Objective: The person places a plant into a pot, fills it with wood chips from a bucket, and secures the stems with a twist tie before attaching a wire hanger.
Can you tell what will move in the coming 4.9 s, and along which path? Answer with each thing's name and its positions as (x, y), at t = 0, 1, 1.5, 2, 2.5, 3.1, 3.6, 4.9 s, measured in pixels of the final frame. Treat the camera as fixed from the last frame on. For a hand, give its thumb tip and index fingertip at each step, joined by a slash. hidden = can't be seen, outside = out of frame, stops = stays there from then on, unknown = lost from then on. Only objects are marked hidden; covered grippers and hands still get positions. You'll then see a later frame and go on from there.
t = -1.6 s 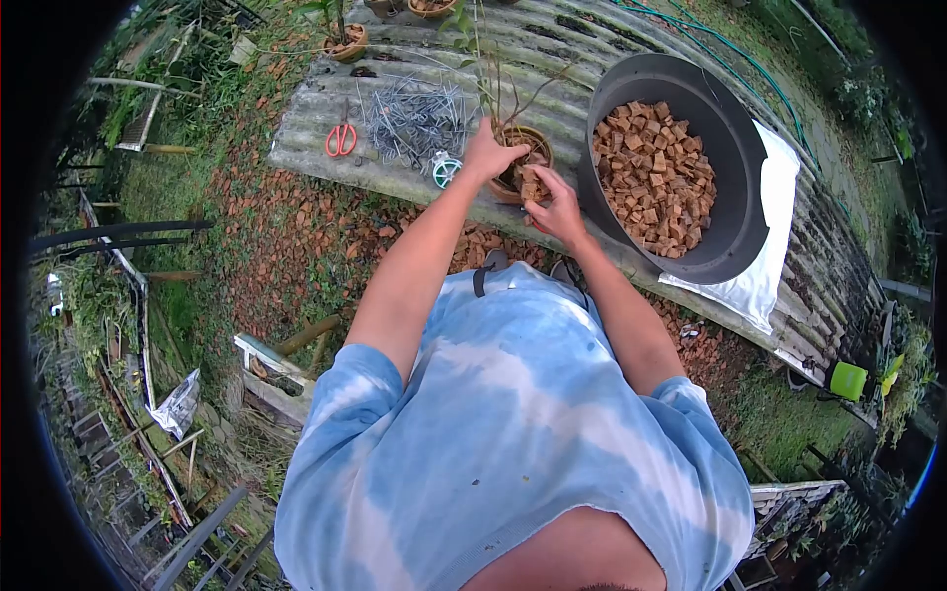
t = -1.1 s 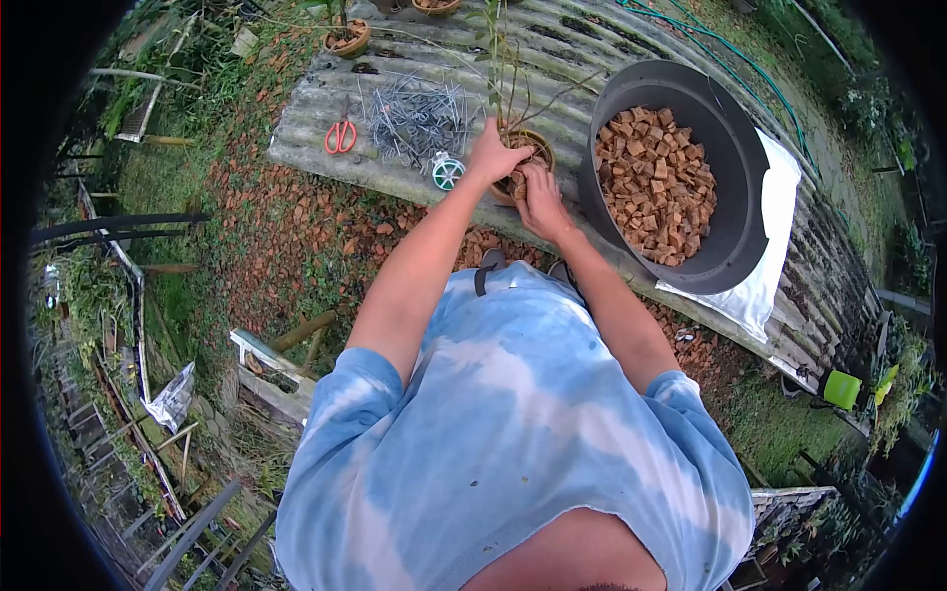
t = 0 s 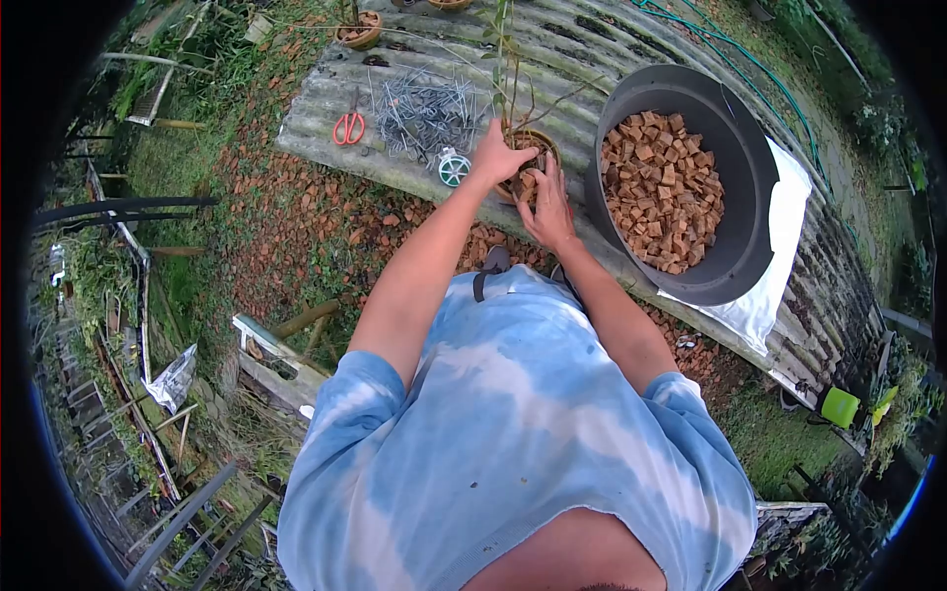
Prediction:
right hand: (523, 196)/(531, 170) (521, 210)/(521, 179) (517, 211)/(519, 177) (511, 201)/(526, 165) (513, 193)/(516, 173) (508, 198)/(511, 173) (509, 198)/(511, 175) (518, 193)/(522, 171)

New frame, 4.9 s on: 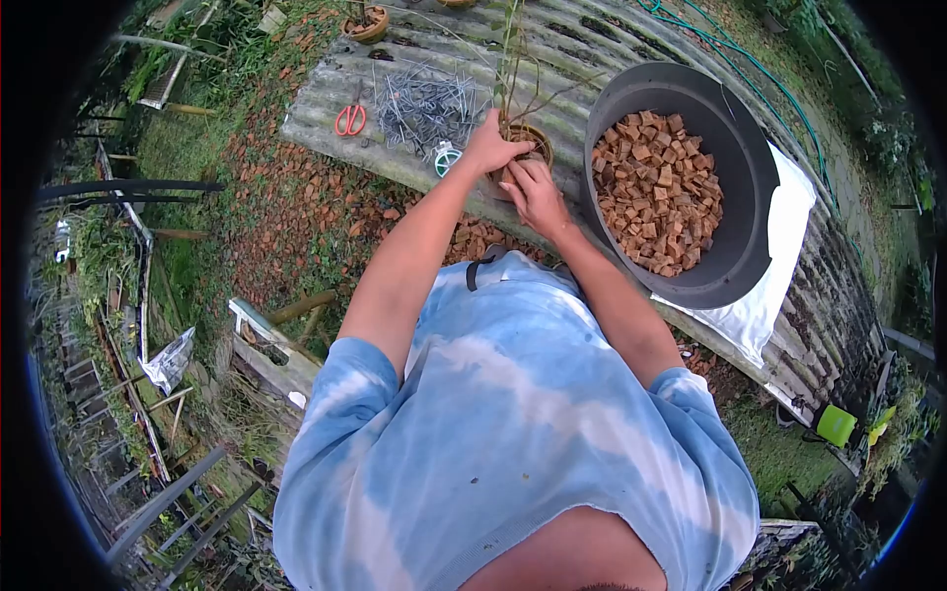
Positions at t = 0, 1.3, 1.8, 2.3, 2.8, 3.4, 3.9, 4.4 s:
left hand: (532, 146)/(504, 119) (521, 148)/(505, 117) (521, 146)/(505, 118) (521, 148)/(505, 121) (522, 152)/(503, 120) (516, 160)/(505, 120) (507, 166)/(498, 132) (499, 169)/(495, 164)
right hand: (505, 185)/(510, 164) (503, 192)/(505, 169) (501, 187)/(505, 166) (500, 189)/(496, 170) (526, 171)/(543, 149) (530, 166)/(535, 160) (531, 168)/(543, 155) (534, 169)/(542, 157)

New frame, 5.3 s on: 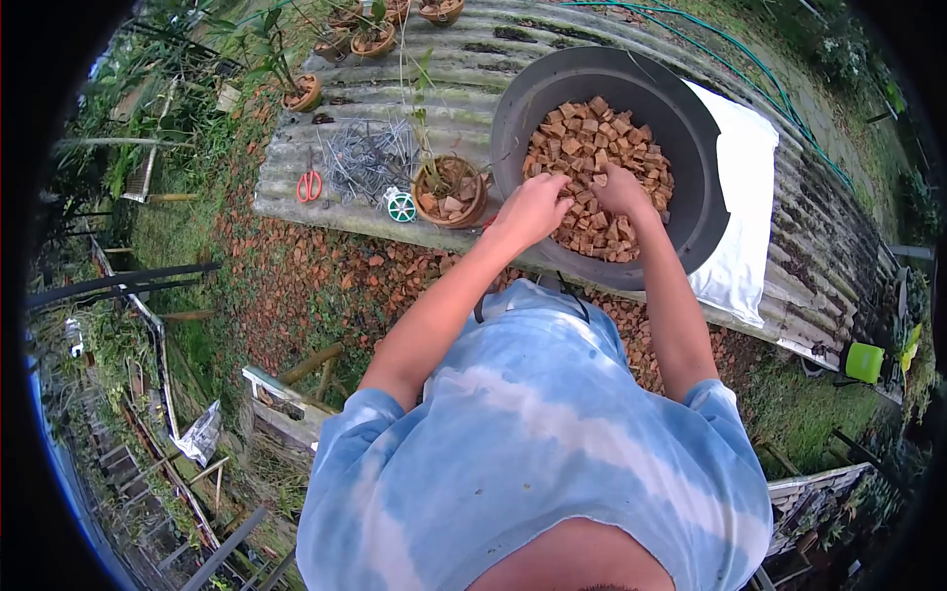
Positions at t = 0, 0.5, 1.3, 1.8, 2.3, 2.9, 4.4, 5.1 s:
handful of wood chips: hidden (562, 200) (566, 159) (568, 161) (570, 159) (407, 215) (439, 179) (434, 198)
left hand: (569, 199)/(565, 183) (566, 211)/(548, 185) (557, 136)/(574, 143) (551, 139)/(567, 142) (553, 149)/(556, 139) (394, 199)/(408, 195) (430, 171)/(442, 155) (421, 147)/(422, 142)
right hand: (587, 185)/(602, 164) (571, 202)/(562, 186) (557, 172)/(568, 135) (554, 172)/(567, 133) (565, 155)/(565, 143) (393, 201)/(400, 196) (430, 179)/(451, 164) (437, 184)/(444, 179)

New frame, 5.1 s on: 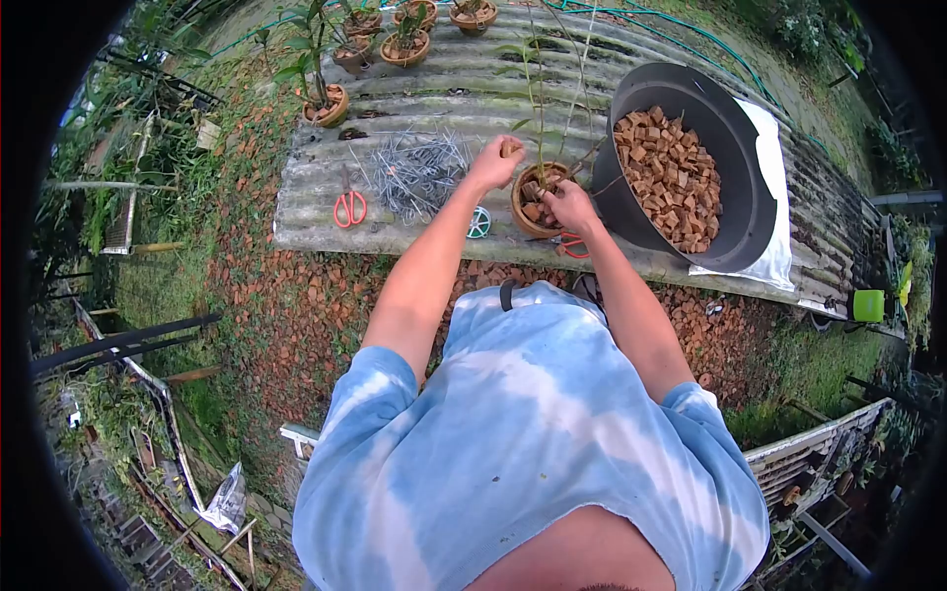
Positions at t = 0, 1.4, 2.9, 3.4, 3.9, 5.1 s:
left hand: (526, 153)/(519, 149) (531, 176)/(535, 163) (524, 190)/(523, 176) (536, 178)/(531, 170) (532, 179)/(528, 173) (530, 182)/(521, 170)
right hand: (539, 192)/(540, 187) (542, 196)/(542, 189) (543, 194)/(541, 193) (544, 195)/(546, 182) (589, 218)/(596, 210) (573, 178)/(566, 161)

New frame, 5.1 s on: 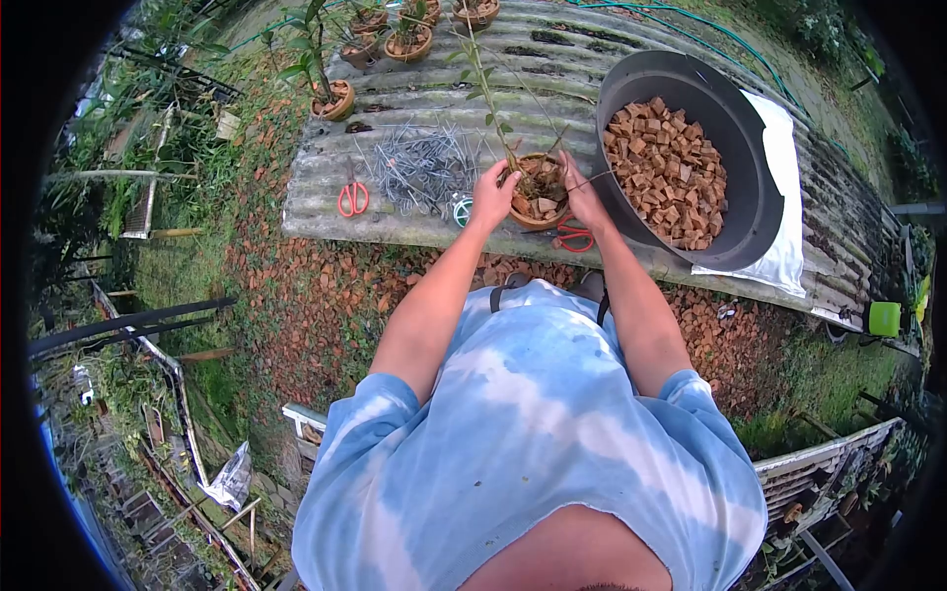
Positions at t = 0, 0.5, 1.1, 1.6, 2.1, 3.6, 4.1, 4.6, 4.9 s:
right hand: (562, 170)/(558, 152) (557, 171)/(554, 160) (561, 171)/(560, 165) (557, 171)/(561, 166) (557, 169)/(557, 170) (556, 170)/(561, 176) stops

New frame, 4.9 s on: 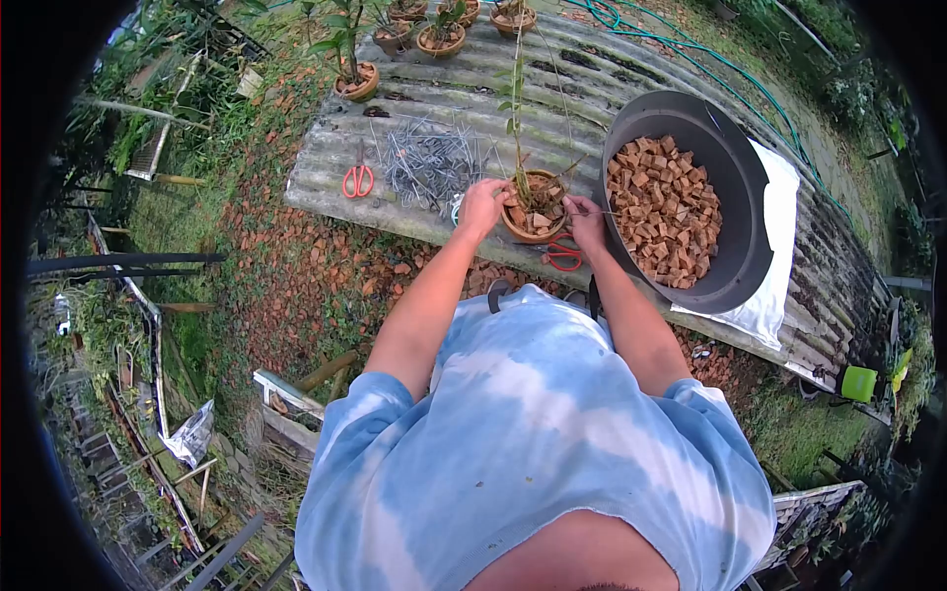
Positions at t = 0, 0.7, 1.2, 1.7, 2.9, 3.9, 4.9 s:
left hand: (506, 195)/(503, 184) (507, 201)/(508, 181) (505, 201)/(511, 180) (500, 204)/(508, 179) (518, 222)/(506, 215) (528, 236)/(533, 225) (444, 282)/(445, 281)
right hand: (564, 198)/(563, 196) (562, 213)/(566, 195) (565, 218)/(564, 198) (565, 223)/(564, 195) (568, 223)/(561, 195) (564, 222)/(569, 191) (470, 268)/(477, 264)

